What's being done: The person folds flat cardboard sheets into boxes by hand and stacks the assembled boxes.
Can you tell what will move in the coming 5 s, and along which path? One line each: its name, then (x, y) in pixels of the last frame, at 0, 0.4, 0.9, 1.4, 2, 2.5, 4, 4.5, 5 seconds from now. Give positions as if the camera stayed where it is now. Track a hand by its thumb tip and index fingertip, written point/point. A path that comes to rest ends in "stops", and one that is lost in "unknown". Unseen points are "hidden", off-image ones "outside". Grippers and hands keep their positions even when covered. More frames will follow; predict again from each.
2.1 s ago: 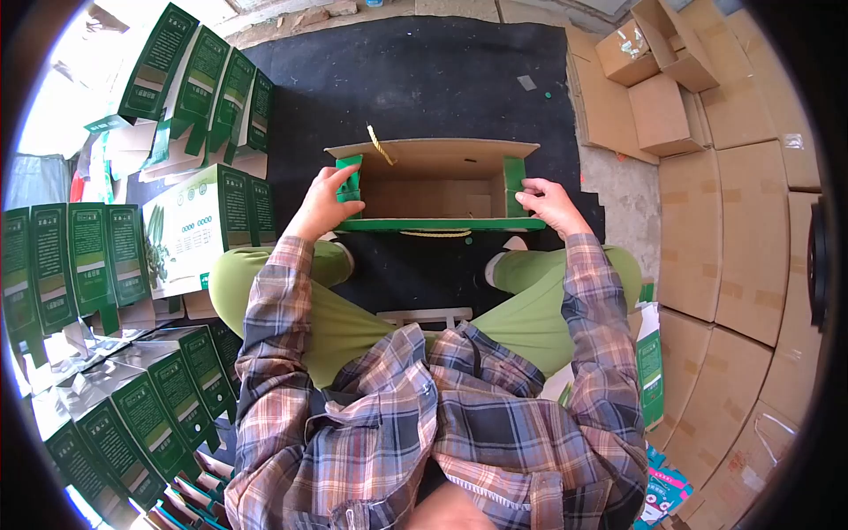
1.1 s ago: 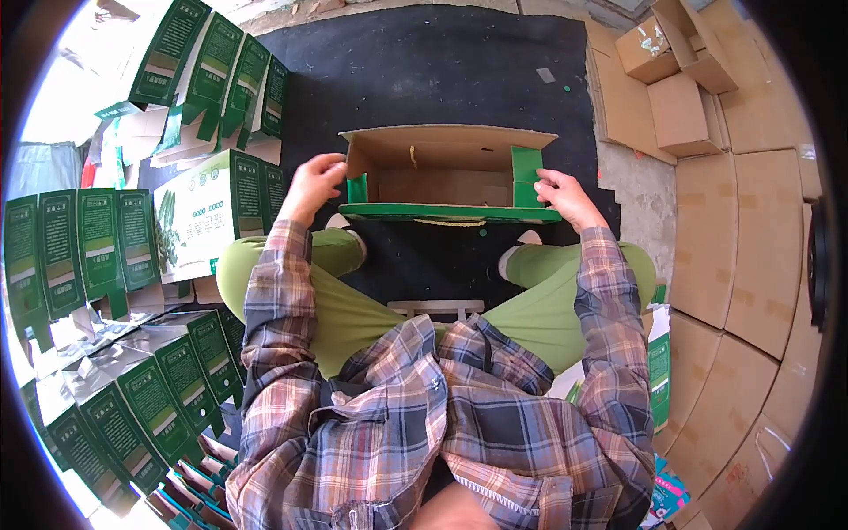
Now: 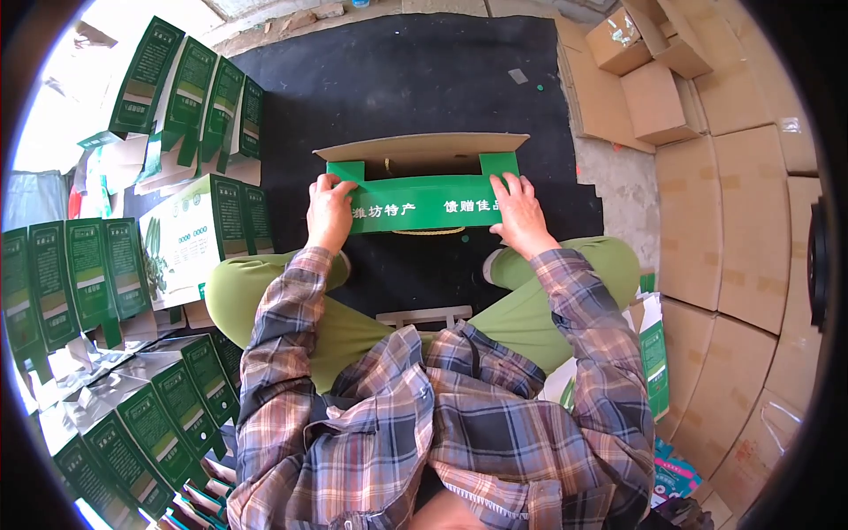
green and white cardboard gift box: (423, 188) (421, 184) (422, 184) (418, 179) (368, 90) (116, 233) (161, 243) stops
green and white cardboard gift box: (648, 355) (648, 355) (648, 355) hidden hidden hidden (633, 375) (606, 384) (603, 381)
left hand: (354, 204)/(353, 186) (373, 232)/(372, 186) (382, 230)/(376, 180) (385, 231)/(388, 188) (346, 178)/(300, 139) (109, 306)/(117, 284) (138, 282)/(129, 281) (363, 177)/(367, 155) (374, 190)/(377, 170)
right hand: (498, 227)/(495, 178) (496, 219)/(493, 179) (497, 224)/(491, 177) (491, 225)/(483, 170) (594, 175)/(597, 148) (605, 189)/(607, 169) (586, 300)/(587, 295) (557, 380)/(544, 381) (556, 392)/(544, 387)

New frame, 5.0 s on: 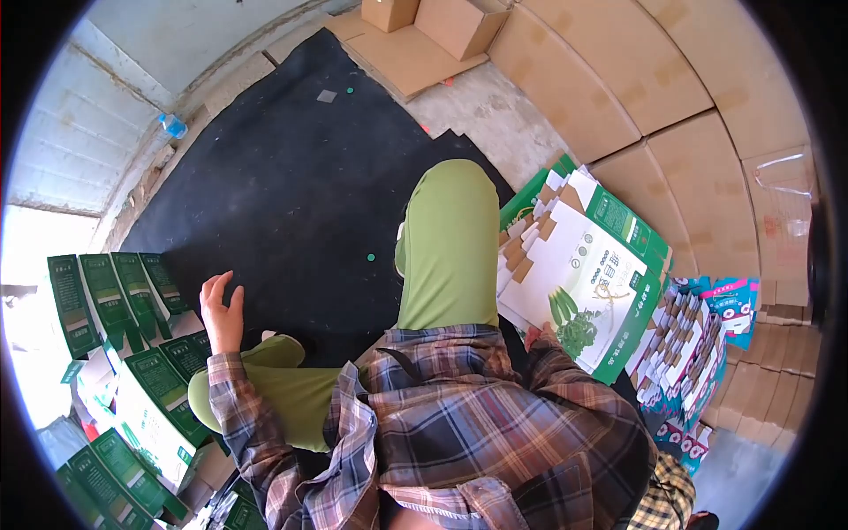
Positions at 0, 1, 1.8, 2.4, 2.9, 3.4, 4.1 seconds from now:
green and white cardboard gift box: (586, 278) (457, 116) (266, 242) (264, 251) (234, 251) (242, 250) (262, 253)
left hand: (236, 289)/(228, 274) (227, 291)/(212, 270) (179, 309)/(175, 301) (199, 312)/(189, 303) (159, 327)/(158, 319) (169, 327)/(161, 322) (213, 298)/(203, 281)
right hand: (550, 320)/(537, 323) (567, 179)/(549, 166) (375, 103)/(372, 126) (323, 159)/(344, 98) (336, 163)/(317, 116) (347, 172)/(335, 131) (365, 182)/(349, 144)

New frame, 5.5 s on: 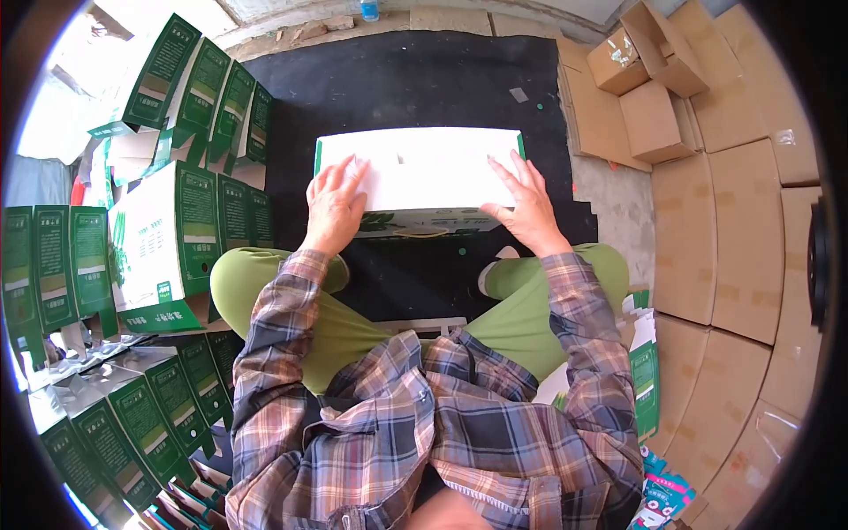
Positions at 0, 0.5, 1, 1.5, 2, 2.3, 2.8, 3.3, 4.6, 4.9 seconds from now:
green and white cardboard gift box: (420, 182) (421, 189) (422, 189) (425, 198) (425, 181) (424, 188) (427, 201) (427, 196) (424, 195) (420, 180)
left hand: (370, 199)/(364, 163) (383, 226)/(384, 193) (379, 223)/(370, 185) (310, 171)/(333, 179) (317, 184)/(330, 187) (328, 197)/(335, 198) (350, 201)/(347, 187) (356, 212)/(347, 184) (397, 243)/(398, 195) (400, 237)/(392, 191)
right hand: (489, 207)/(497, 163) (484, 228)/(482, 191) (485, 216)/(496, 176) (529, 177)/(513, 190) (529, 184)/(519, 189) (518, 197)/(511, 197) (518, 193)/(512, 188) (508, 186)/(507, 182) (488, 240)/(479, 188) (503, 205)/(512, 164)

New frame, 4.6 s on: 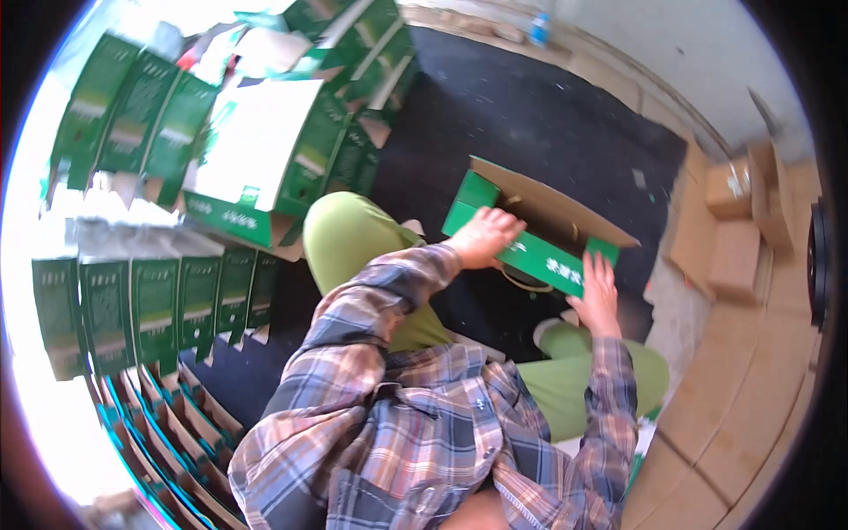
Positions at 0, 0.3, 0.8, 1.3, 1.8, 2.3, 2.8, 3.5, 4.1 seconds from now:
green and white cardboard gift box: (533, 232) (534, 220) (477, 68) (194, 312) (303, 343) (301, 315) (292, 309) (289, 307) (265, 301)
green and white cardboard gift box: (631, 472) (631, 472) (631, 472) (631, 472) (631, 472) (631, 472) (631, 472) (631, 472) (585, 475)
left hand: (499, 265)/(523, 224) (507, 262)/(520, 218) (425, 154)/(401, 105) (188, 388)/(193, 357) (296, 382)/(309, 371) (297, 350)/(312, 342) (287, 344)/(300, 336) (292, 341)/(303, 339) (253, 278)/(249, 270)
right hand: (574, 301)/(589, 253) (603, 277)/(625, 246) (668, 270)/(673, 256) (651, 266)/(655, 250) (663, 275)/(665, 262) (707, 322)/(712, 309) (708, 346)/(713, 336) (650, 410)/(655, 404) (539, 452)/(537, 447)

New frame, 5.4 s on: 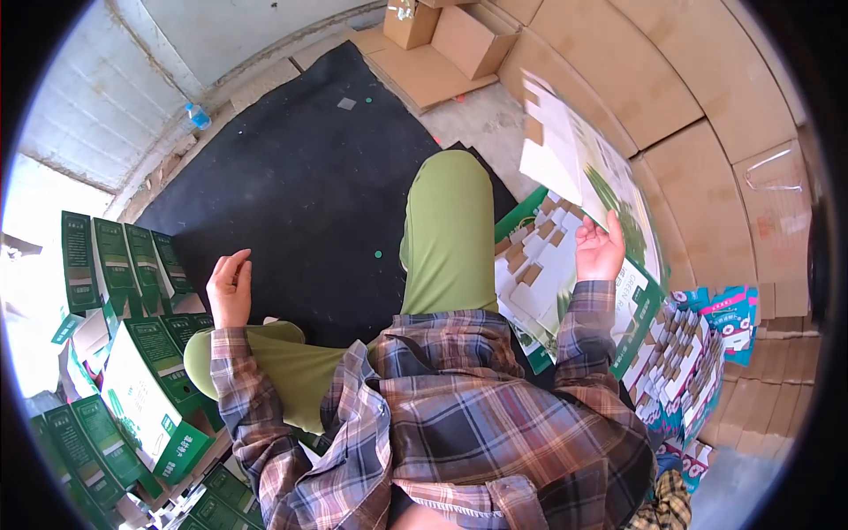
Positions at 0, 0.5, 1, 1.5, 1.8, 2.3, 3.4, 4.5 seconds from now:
green and white cardboard gift box: (590, 185) (316, 194) (275, 217) (274, 224) (272, 222) (236, 223) (250, 237) (261, 231)
left hand: (247, 263)/(248, 252) (202, 270)/(167, 246) (179, 286)/(174, 279) (220, 275)/(212, 267) (217, 277)/(209, 269) (174, 290)/(172, 285) (252, 283)/(235, 259) (250, 272)/(236, 249)
right hand: (612, 213)/(604, 208) (539, 134)/(502, 129) (420, 101)/(415, 120) (357, 145)/(393, 96) (370, 144)/(387, 99) (369, 142)/(357, 115) (349, 182)/(341, 154) (342, 216)/(317, 181)

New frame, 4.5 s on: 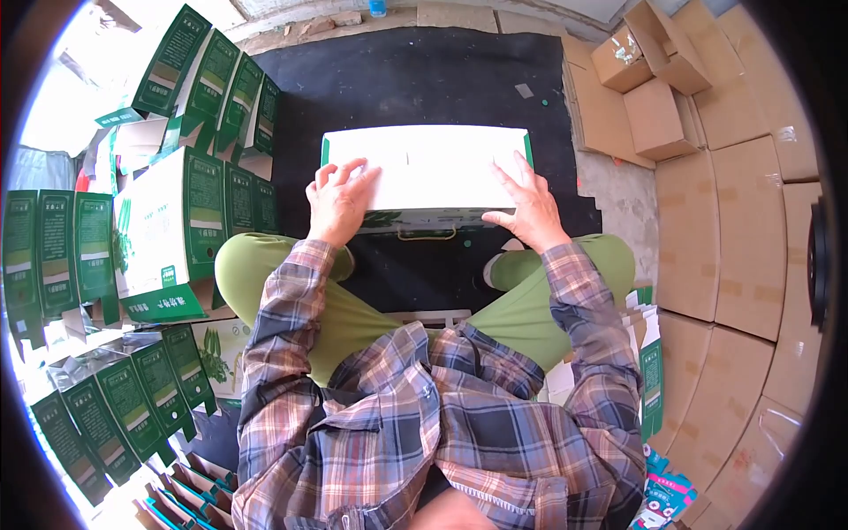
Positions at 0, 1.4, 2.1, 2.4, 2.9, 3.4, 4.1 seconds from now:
green and white cardboard gift box: (427, 179) (433, 218) (432, 167) (434, 188) stops
left hand: (367, 195)/(370, 165) (322, 173)/(340, 183) (328, 189)/(337, 192) (337, 197)/(338, 189) (361, 202)/(354, 180) (360, 193)/(352, 173) (380, 231)/(377, 188)
right hand: (493, 211)/(496, 164) (530, 177)/(518, 192) (527, 196)/(522, 195) (528, 204)/(522, 201) (525, 179)/(518, 175) (516, 186)/(516, 171) (497, 230)/(496, 183)

